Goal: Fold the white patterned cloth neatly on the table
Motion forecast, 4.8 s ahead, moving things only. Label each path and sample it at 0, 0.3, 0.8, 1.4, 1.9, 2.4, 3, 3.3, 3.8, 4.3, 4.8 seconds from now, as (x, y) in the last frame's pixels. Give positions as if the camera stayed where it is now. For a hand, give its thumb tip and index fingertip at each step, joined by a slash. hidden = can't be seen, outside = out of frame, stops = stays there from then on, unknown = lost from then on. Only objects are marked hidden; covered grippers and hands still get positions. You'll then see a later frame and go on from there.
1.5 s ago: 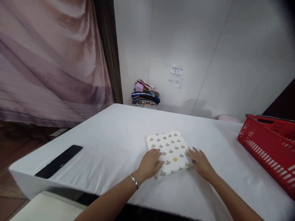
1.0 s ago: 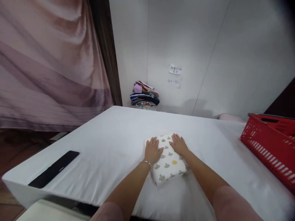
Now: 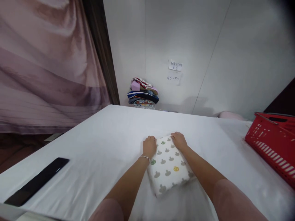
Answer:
white patterned folded cloth: (169, 161) (169, 161) (168, 162) (166, 161) (168, 158) (168, 160) (171, 159) (168, 153) (165, 152) stops
left hand: (155, 140)/(155, 141) (155, 140)/(154, 141) (163, 141)/(164, 138) (165, 145)/(165, 139) (165, 144)/(165, 138) (167, 162)/(165, 153) (158, 162)/(148, 152) (152, 148)/(145, 138) (146, 158)/(145, 151) (141, 165)/(147, 155) (145, 164)/(150, 153)
right hand: (172, 136)/(171, 135) (173, 135)/(172, 136) (172, 134)/(172, 136) (166, 143)/(166, 136) (173, 153)/(173, 145) (172, 152)/(173, 144) (195, 158)/(195, 151) (189, 160)/(190, 153) (190, 176)/(189, 163) (187, 177)/(181, 169) (186, 177)/(180, 169)

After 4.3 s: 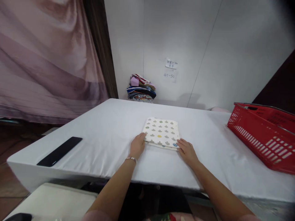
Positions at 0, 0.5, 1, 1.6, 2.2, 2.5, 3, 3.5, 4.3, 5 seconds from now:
left hand: (142, 141)/(147, 135) (146, 140)/(150, 132) (155, 140)/(156, 134) (155, 140)/(156, 135) (155, 141)/(155, 135) (155, 140)/(156, 134) (155, 140)/(156, 135) (155, 140)/(156, 135) (151, 145)/(156, 136) (144, 142)/(151, 133)
right hand: (179, 148)/(175, 144) (179, 149)/(174, 144) (164, 135)/(162, 129) (154, 125)/(156, 122) (151, 124)/(153, 120) (158, 125)/(159, 121) (165, 126)/(167, 122) (169, 148)/(166, 139) (179, 143)/(169, 134) (181, 145)/(171, 139)

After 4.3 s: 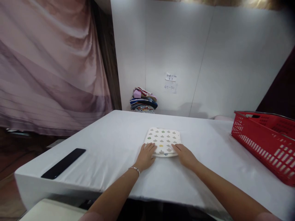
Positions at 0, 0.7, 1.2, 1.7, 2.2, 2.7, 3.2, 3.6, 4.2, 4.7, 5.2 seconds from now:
white patterned folded cloth: (163, 141) (163, 142) (168, 137) (161, 149) (160, 146) stops
left hand: (152, 157)/(157, 147) (145, 153)/(152, 144) (148, 130)/(146, 121) (148, 131)/(145, 133) (146, 134)/(143, 133) (155, 148)/(154, 143) (157, 159)/(159, 151) (158, 157)/(160, 152) (158, 154)/(160, 151) (156, 152)/(157, 148) (157, 152)/(157, 147)
right hand: (181, 154)/(170, 145) (184, 156)/(173, 149) (190, 128)/(188, 117) (174, 133)/(178, 130) (171, 131)/(177, 128) (179, 143)/(181, 140) (178, 151)/(177, 151) (178, 145)/(179, 149) (176, 143)/(178, 145) stops

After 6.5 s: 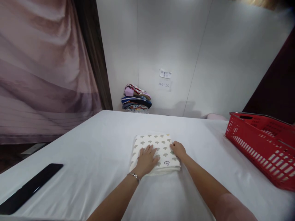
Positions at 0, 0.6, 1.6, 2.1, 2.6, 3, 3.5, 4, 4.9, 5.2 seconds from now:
left hand: (159, 159)/(157, 151) (162, 163)/(161, 154) (134, 171)/(137, 161) (130, 172)/(134, 162) (149, 174)/(150, 163) (154, 170)/(156, 164) (170, 170)/(171, 164) (171, 163)/(172, 166) (174, 162)/(174, 167) (178, 175)/(178, 166)
right hand: (172, 144)/(172, 146) (163, 143)/(166, 137) (176, 169)/(170, 161) (173, 174)/(167, 165) (182, 167)/(182, 162) (176, 165)/(178, 160) (177, 166)/(178, 169) (176, 167)/(179, 172) (176, 170)/(178, 174) (178, 170)/(180, 175)

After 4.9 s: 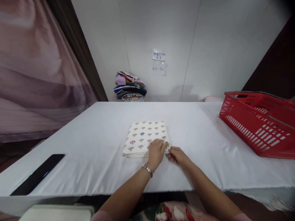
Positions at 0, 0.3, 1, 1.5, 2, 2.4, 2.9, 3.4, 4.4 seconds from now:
left hand: (165, 144)/(166, 148) (169, 154)/(169, 147) (166, 152)/(168, 148) (165, 152)/(168, 149) (164, 152)/(168, 148) (164, 152)/(168, 148) (164, 152)/(168, 148) (165, 153)/(168, 148) (120, 134)/(119, 131)
right hand: (168, 150)/(170, 153) (169, 150)/(171, 154) (170, 142)/(171, 148) (164, 136)/(167, 138) (165, 134)/(167, 137) (165, 135)/(168, 138) (164, 133)/(167, 137) (165, 131)/(167, 133) (157, 137)/(159, 142)

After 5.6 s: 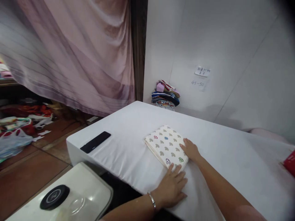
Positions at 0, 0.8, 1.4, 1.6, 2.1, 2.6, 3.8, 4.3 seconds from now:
white patterned folded cloth: (167, 146) (169, 147) (169, 148) (169, 149) (170, 148) (170, 149) (173, 146) (173, 147)
left hand: (188, 197)/(188, 180) (149, 137)/(151, 134) (149, 140)/(149, 137) (153, 149)/(154, 146) (154, 156)/(155, 150) (154, 138)/(152, 136) (154, 150)/(156, 149) (156, 158)/(156, 149)
right hand: (181, 145)/(183, 139) (182, 148)/(183, 142) (179, 153)/(180, 146) (176, 154)/(177, 146) (157, 155)/(156, 146) (169, 146)/(168, 141) (172, 155)/(171, 149) (164, 164)/(163, 155)

